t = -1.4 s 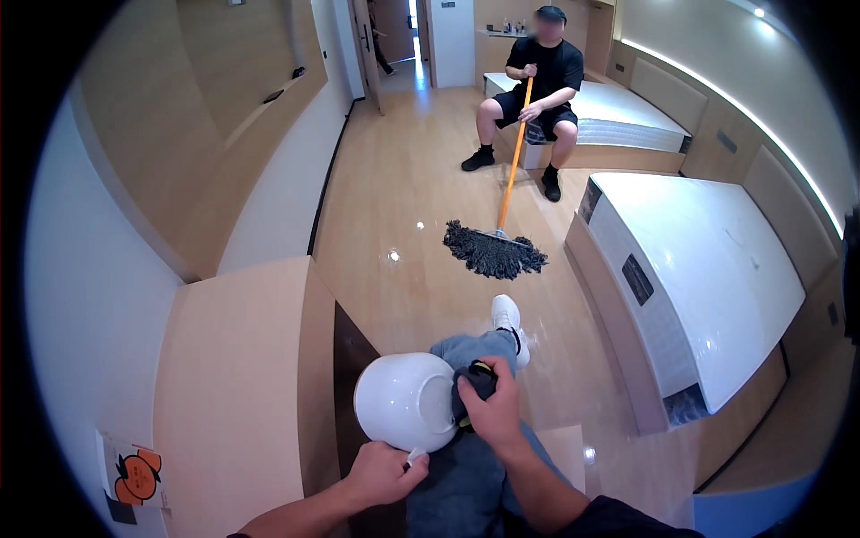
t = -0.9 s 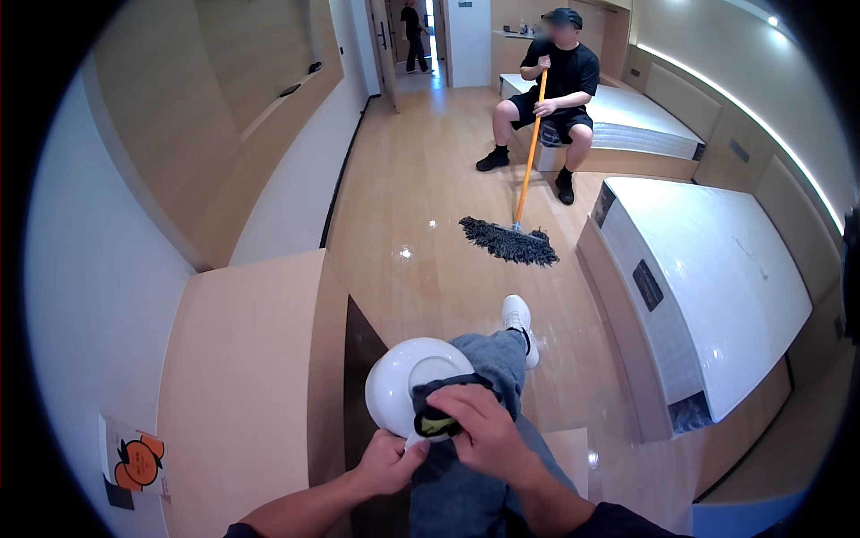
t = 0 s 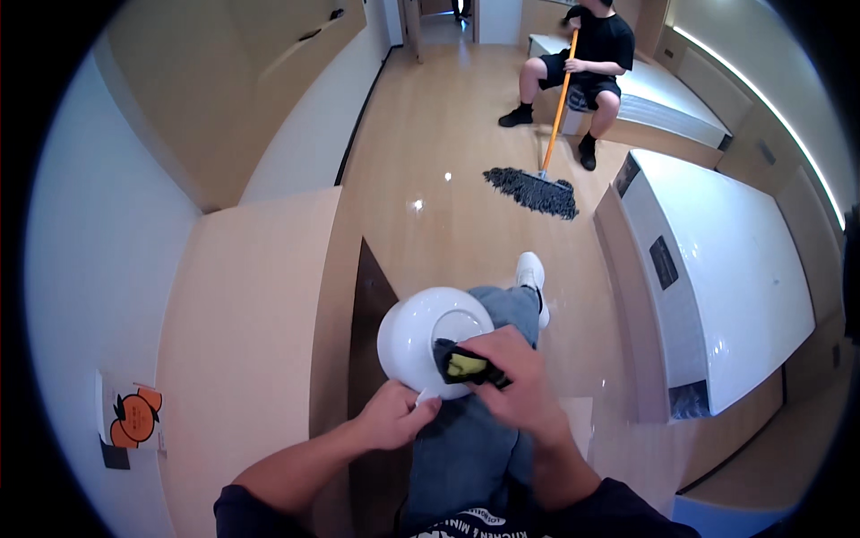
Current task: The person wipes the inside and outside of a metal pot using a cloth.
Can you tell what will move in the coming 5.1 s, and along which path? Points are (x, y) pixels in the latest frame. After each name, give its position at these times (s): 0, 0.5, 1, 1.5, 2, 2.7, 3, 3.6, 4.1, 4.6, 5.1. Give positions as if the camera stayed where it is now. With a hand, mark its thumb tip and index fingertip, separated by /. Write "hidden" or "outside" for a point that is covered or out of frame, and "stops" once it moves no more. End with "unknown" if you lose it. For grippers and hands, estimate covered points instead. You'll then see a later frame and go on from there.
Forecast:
white pot with handle: (433, 343) (436, 347) (442, 351) (436, 350) (441, 355) (446, 359) (442, 360) (443, 361) (441, 357) (443, 351) (418, 325)
dark gray and yellow cloth: (466, 363) (496, 345) (490, 373) (444, 364) (447, 361) (505, 323) (459, 354) (495, 333) (486, 341) (510, 319) (445, 349)
left hand: (438, 404)/(421, 420) (442, 412)/(426, 422) (447, 421)/(427, 425) (441, 421)/(427, 420) (443, 432)/(426, 429) (445, 432)/(429, 428) (442, 434)/(429, 428) (445, 434)/(429, 429) (442, 429)/(431, 424) (441, 421)/(426, 425) (396, 367)/(385, 410)
right hand: (478, 375)/(472, 341) (488, 374)/(486, 338) (492, 389)/(484, 367) (424, 408)/(427, 378) (428, 399)/(426, 371) (485, 336)/(493, 310) (442, 385)/(445, 353) (469, 358)/(489, 309) (463, 359)/(478, 315) (499, 323)/(502, 304) (431, 386)/(437, 339)

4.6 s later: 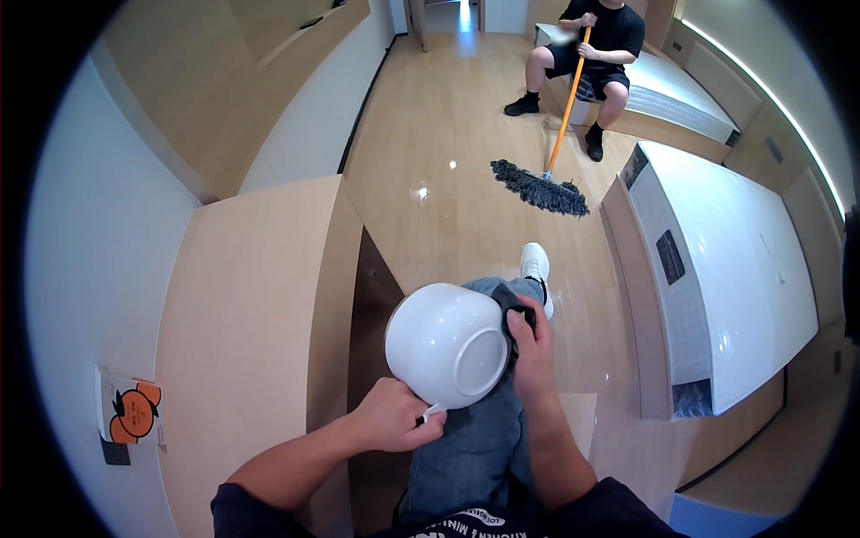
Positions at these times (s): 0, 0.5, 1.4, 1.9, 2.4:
white pot with handle: (446, 346) (421, 318) (444, 338) (443, 335) (442, 342)
dark gray and yellow cloth: (516, 313) (449, 345) (503, 331) (482, 356) (470, 368)
left hand: (443, 418)/(427, 421) (398, 362)/(386, 406) (441, 432)/(450, 428) (445, 442)/(428, 439) (444, 425)/(421, 434)
right hand: (505, 318)/(508, 297) (434, 382)/(440, 335) (473, 361)/(494, 327) (465, 374)/(474, 342) (453, 390)/(458, 357)

